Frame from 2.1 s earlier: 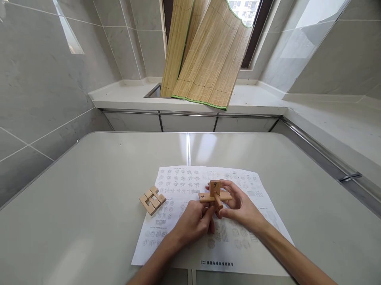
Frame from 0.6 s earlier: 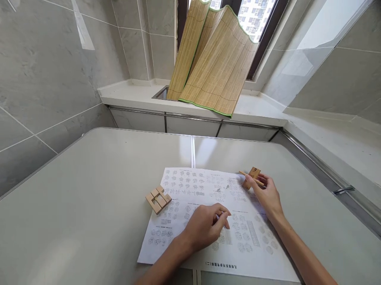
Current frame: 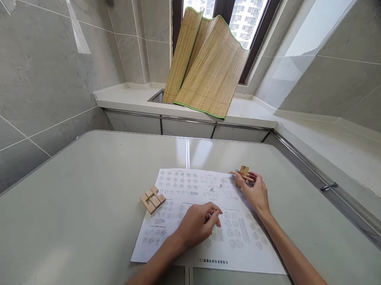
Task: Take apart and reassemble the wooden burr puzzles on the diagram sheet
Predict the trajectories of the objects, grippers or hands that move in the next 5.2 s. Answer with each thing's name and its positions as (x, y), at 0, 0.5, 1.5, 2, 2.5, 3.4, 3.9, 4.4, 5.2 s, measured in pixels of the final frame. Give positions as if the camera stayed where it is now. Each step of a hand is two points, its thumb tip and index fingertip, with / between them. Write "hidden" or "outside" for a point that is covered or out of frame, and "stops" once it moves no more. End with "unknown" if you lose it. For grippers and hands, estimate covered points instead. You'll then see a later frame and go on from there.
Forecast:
light wooden burr puzzle with square notched bars: (152, 199) (152, 199) (169, 196) (212, 202) (208, 203) (208, 200) (209, 200) (210, 200) (199, 193)
left hand: (220, 213)/(223, 219) (218, 213)/(222, 217) (180, 202)/(170, 183) (220, 217)/(216, 191) (210, 221)/(204, 195) (216, 216)/(208, 189) (219, 218)/(211, 190) (221, 221)/(213, 193) (208, 199)/(198, 181)
right hand: (238, 177)/(248, 173) (244, 175)/(252, 171) (219, 201)/(215, 203) (221, 194)/(219, 195) (212, 214)/(218, 208) (215, 201)/(211, 199) (216, 200)/(213, 197) (216, 199)/(213, 196) (208, 213)/(212, 207)

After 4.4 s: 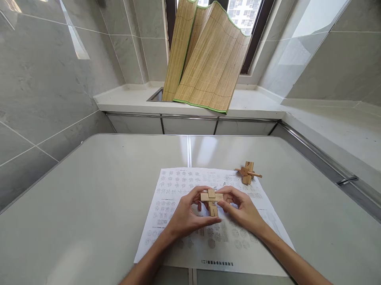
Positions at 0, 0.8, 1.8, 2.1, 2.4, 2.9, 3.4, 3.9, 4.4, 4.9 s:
light wooden burr puzzle with square notched bars: (212, 199) (201, 192) (206, 195) (208, 197) (208, 199) (209, 199) (212, 201) (211, 203) (212, 196) (211, 198)
left hand: (223, 222)/(214, 193) (209, 199)/(199, 181) (213, 209)/(204, 185) (213, 211)/(206, 187) (214, 214)/(209, 191) (217, 216)/(211, 191) (221, 222)/(214, 193) (215, 218)/(215, 195) (220, 216)/(208, 187) (217, 212)/(211, 192)
right hand: (218, 199)/(216, 195) (211, 213)/(215, 207) (219, 201)/(215, 194) (218, 203)/(214, 196) (218, 204)/(214, 196) (220, 201)/(215, 194) (220, 196)/(216, 198) (218, 198)/(216, 208) (220, 193)/(217, 199) (219, 196)/(216, 202)

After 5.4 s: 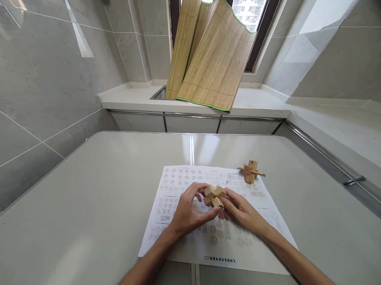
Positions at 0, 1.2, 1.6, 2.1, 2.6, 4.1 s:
light wooden burr puzzle with square notched bars: (214, 196) (232, 175) (234, 172) (235, 174) (235, 169) (237, 166)
left hand: (219, 209)/(213, 190) (208, 193)/(210, 192) (209, 194)/(210, 195) (208, 194)/(210, 195) (208, 194)/(210, 195) (164, 170)/(165, 171)
right hand: (220, 198)/(216, 205) (233, 179)/(240, 180) (235, 176)/(245, 182) (231, 182)/(234, 191) (234, 181)/(233, 179) (228, 187)/(227, 191)

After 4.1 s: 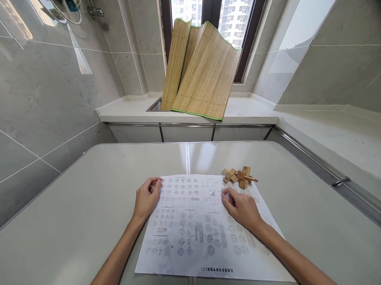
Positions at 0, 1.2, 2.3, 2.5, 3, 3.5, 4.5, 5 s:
dark wooden burr puzzle with flat slotted pieces: (245, 177) (245, 177) (237, 179) (219, 207) (212, 206) (211, 207) (209, 204) (212, 203)
left hand: (161, 182)/(162, 182) (163, 182)/(163, 178) (194, 194)/(192, 182) (225, 240)/(218, 186) (224, 231)/(214, 191) (222, 230)/(214, 191) (208, 202)/(207, 205) (208, 199)/(206, 204)
right hand: (224, 195)/(224, 199) (227, 188)/(229, 195) (240, 186)/(247, 203) (228, 212)/(242, 227) (220, 201)/(223, 213) (218, 201)/(217, 205) (217, 203)/(217, 196) (214, 224)/(217, 187)

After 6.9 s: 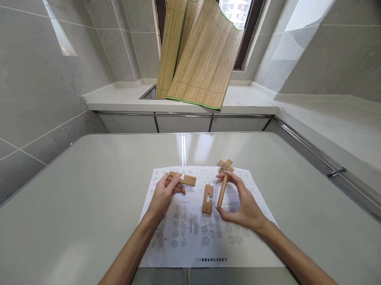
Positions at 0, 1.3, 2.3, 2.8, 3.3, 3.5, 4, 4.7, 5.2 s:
dark wooden burr puzzle with flat slotted pieces: (207, 196) (204, 202) (162, 178) (161, 179) (156, 181) stops
light wooden burr puzzle with square notched bars: (226, 165) (226, 165) (226, 165) (226, 165) (226, 165) (224, 168) (221, 171) (210, 203) (207, 202)
left hand: (183, 175)/(183, 181) (215, 230)/(210, 185) (171, 182)/(162, 165) (171, 184)/(162, 166) (207, 214)/(210, 201) (212, 221)/(216, 212) (208, 206)/(205, 190) (217, 218)/(213, 195) (219, 218)/(206, 195)
right hand: (218, 208)/(221, 175) (210, 216)/(204, 184) (214, 196)/(210, 190) (214, 195)/(211, 193) (232, 174)/(235, 169) (230, 173)/(234, 169) (227, 174)/(224, 175) (208, 213)/(210, 223) (210, 210)/(215, 215)

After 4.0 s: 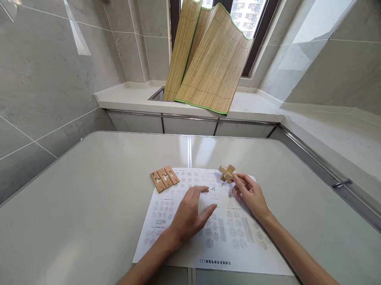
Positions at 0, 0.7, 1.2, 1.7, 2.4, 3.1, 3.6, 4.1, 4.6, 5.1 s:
light wooden burr puzzle with square notched bars: (227, 173) (216, 203) (213, 202) (215, 205) (204, 192) (209, 200) (208, 200) (206, 206) stops
left hand: (215, 207)/(212, 191) (225, 218)/(220, 196) (227, 218)/(213, 195) (227, 223)/(216, 193) (214, 204)/(202, 179) (224, 220)/(214, 189) (226, 221)/(213, 189) (205, 237)/(199, 207) (208, 225)/(198, 201) (212, 227)/(210, 199)
right hand: (234, 177)/(231, 178) (216, 212)/(216, 223) (216, 211)/(221, 216) (215, 213)/(218, 213) (215, 204)/(213, 202) (217, 208)/(209, 206) (216, 205)/(212, 205) (218, 199)/(221, 200) (221, 213)/(225, 212) (217, 222)/(220, 218)

